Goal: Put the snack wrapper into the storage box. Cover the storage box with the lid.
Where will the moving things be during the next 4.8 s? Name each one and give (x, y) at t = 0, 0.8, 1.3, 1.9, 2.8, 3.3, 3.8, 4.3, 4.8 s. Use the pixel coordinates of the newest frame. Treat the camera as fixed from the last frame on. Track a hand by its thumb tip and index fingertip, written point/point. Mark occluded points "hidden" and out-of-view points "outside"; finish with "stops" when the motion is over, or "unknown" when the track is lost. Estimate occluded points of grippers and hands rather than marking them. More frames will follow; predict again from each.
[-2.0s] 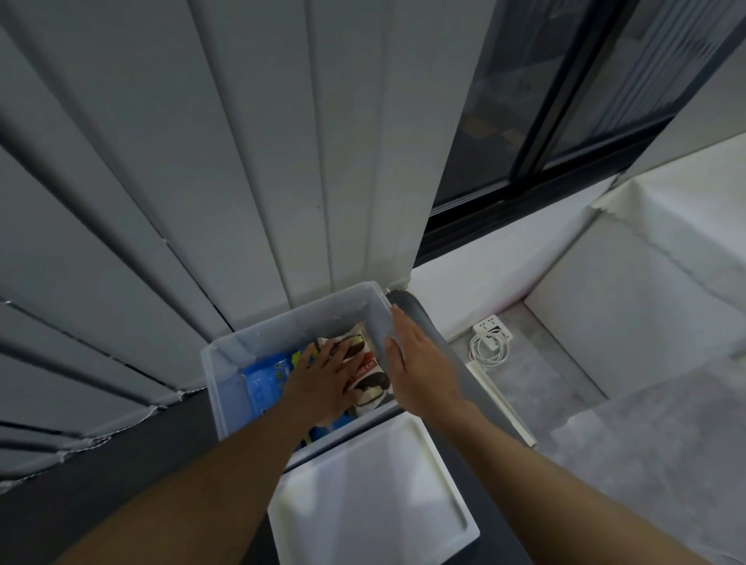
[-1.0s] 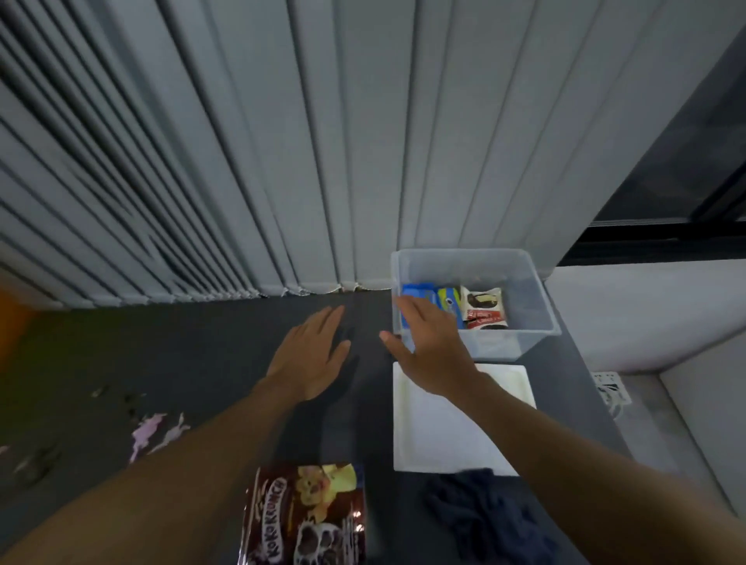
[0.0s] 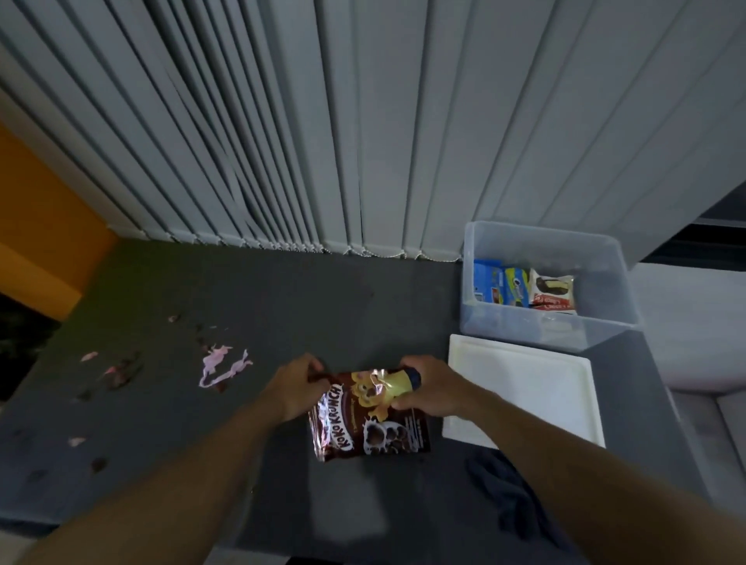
brown Koko Krunch snack bag: (368, 414) (534, 258) (528, 279) (502, 296) (525, 291) (525, 291) (525, 291) hidden hidden
white box lid: (527, 393) (527, 393) (527, 393) (527, 393) (527, 393) (516, 398) (541, 386) (559, 308) (554, 268)
left hand: (325, 383)/(323, 375) (468, 248)/(474, 235) (494, 252)/(485, 222) (489, 255)/(478, 224) (450, 345)/(441, 332) (473, 387)/(451, 352) (467, 352)/(473, 338) (482, 281)/(478, 241) (477, 238)/(481, 237)
right hand: (392, 407)/(395, 381) (571, 239)/(574, 232) (567, 267)/(569, 262) (500, 304)/(515, 271) (573, 357)/(588, 348) (565, 408)/(596, 389) (639, 393)/(632, 390) (659, 301)/(665, 291) (643, 266)/(631, 273)

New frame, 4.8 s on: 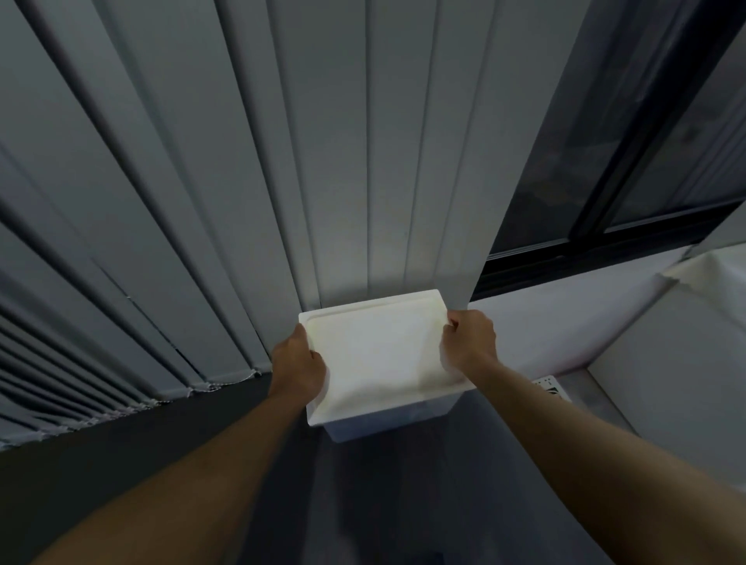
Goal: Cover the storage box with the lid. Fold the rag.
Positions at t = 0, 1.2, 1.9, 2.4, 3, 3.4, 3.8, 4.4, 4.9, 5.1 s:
left hand: (302, 352)/(306, 349) (365, 354)/(342, 323) (363, 356)/(348, 324) (361, 359)/(343, 327) (315, 377)/(304, 345) (233, 415)/(221, 381) (110, 491)/(96, 449) (90, 545)/(92, 491) (326, 554)/(325, 500) outside/(386, 533)
right hand: (455, 324)/(449, 333) (389, 338)/(409, 306) (381, 344)/(397, 312) (379, 350)/(397, 317) (357, 357)/(376, 327) (269, 386)/(292, 344) (162, 450)/(192, 396) (156, 501)/(190, 446) (406, 531)/(412, 487) outside/(430, 537)

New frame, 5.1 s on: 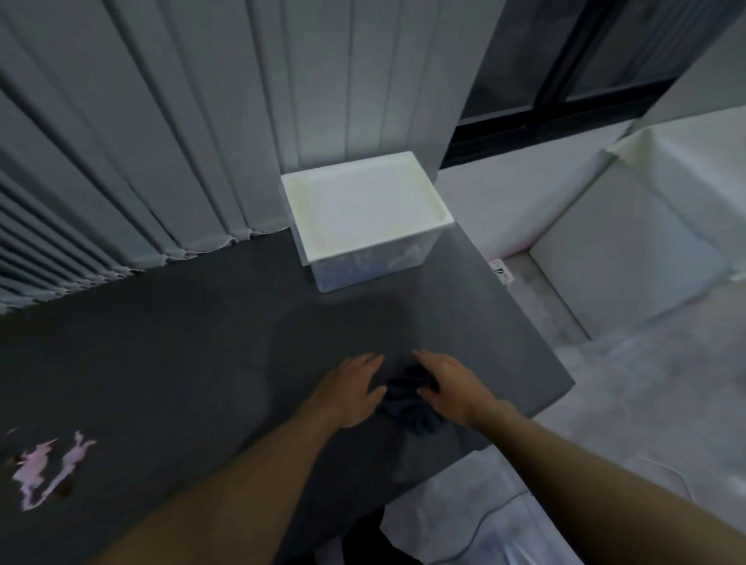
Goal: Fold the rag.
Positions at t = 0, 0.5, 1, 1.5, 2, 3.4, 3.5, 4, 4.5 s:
dark blue rag: (410, 397) (384, 368) (245, 319) (120, 310) (105, 319) (206, 399) (205, 402) (195, 400) (157, 381)
left hand: (384, 384)/(378, 349) (366, 372)/(362, 362) (180, 317)/(196, 302) outside/(23, 298) outside/(5, 315) (193, 437)/(194, 425) (209, 444)/(209, 427) (188, 435)/(181, 433) (139, 373)/(119, 355)
right hand: (420, 386)/(414, 349) (393, 362)/(403, 351) (272, 266)/(262, 260) (135, 294)/(150, 258) (162, 250)/(149, 261) (216, 368)/(209, 352) (205, 382)/(195, 358) (200, 375)/(200, 373) (183, 348)/(160, 317)

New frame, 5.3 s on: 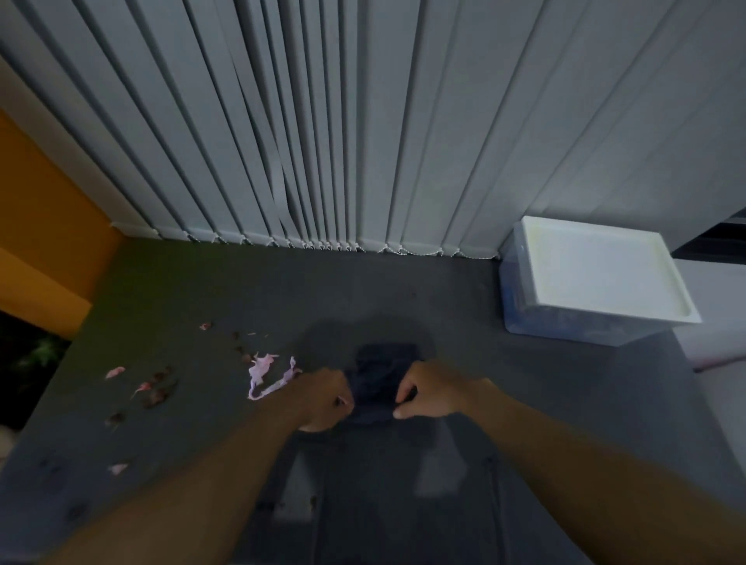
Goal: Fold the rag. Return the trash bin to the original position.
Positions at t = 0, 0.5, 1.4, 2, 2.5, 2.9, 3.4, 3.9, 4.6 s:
dark blue rag: (382, 380) (374, 399) (379, 406) stops
left hand: (343, 404)/(344, 407) (324, 390)/(327, 360) (143, 452)/(121, 419) outside outside outside outside outside outside
right hand: (397, 412)/(397, 399) (362, 373)/(369, 347) (201, 397)/(207, 349) outside outside outside outside outside outside

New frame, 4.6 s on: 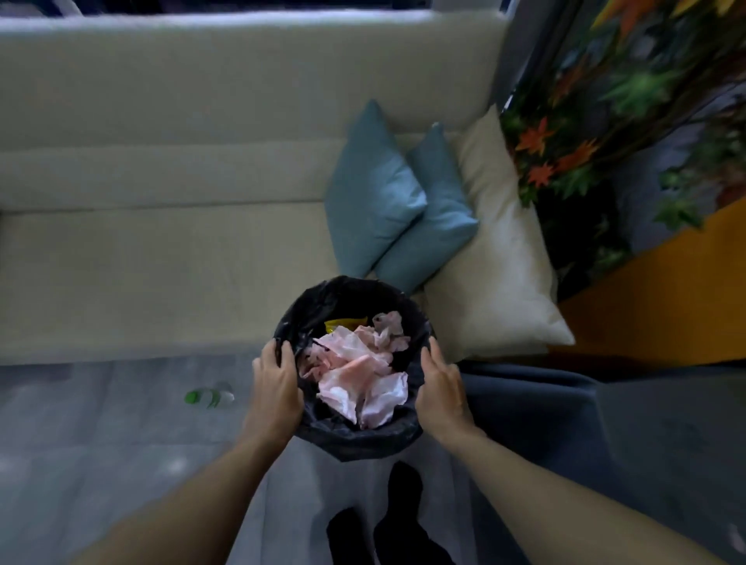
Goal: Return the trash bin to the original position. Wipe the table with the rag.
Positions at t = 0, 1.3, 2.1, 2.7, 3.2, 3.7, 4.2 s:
trash bin with black liner: (354, 368) outside outside outside outside outside outside
left hand: (280, 390)/(283, 348) outside outside outside outside outside outside
right hand: (434, 384)/(427, 342) outside outside outside outside outside outside

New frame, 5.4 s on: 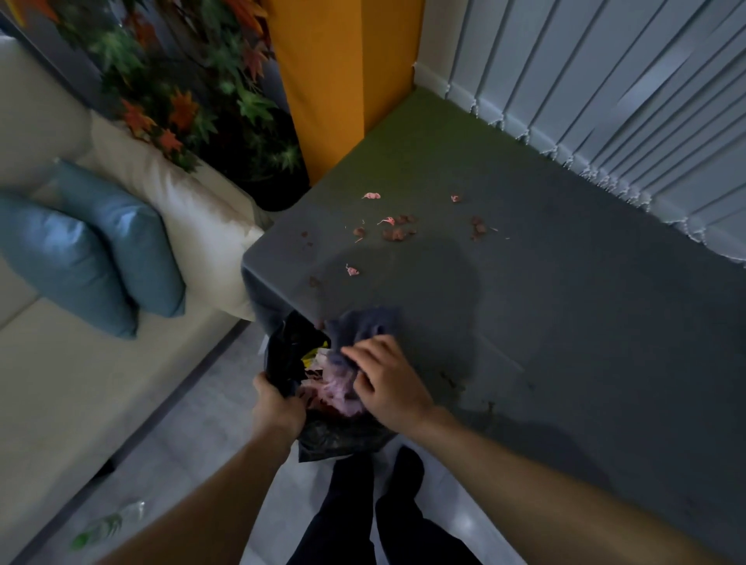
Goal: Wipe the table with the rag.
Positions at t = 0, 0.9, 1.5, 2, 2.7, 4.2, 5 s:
dark blue rag: (361, 332) (431, 229) (371, 244) (375, 208) (359, 241) (347, 312) (353, 333)
trash bin with black liner: (326, 388) (305, 366) (306, 360) (304, 361) (310, 363) (323, 381) (329, 384)
pile of brown shell scraps: (396, 228) (394, 227) (353, 271) (351, 274) (351, 274) hidden hidden
left hand: (294, 395)/(273, 377) (262, 371)/(237, 356) (262, 364)/(240, 350) (257, 368)/(240, 348) (265, 370)/(245, 350) (277, 392)/(260, 369) (291, 390)/(270, 371)
right hand: (360, 370)/(350, 347) (437, 242)/(442, 222) (380, 246)/(371, 235) (368, 211)/(359, 201) (363, 245)/(360, 235) (357, 312)/(353, 302) (370, 351)/(367, 344)

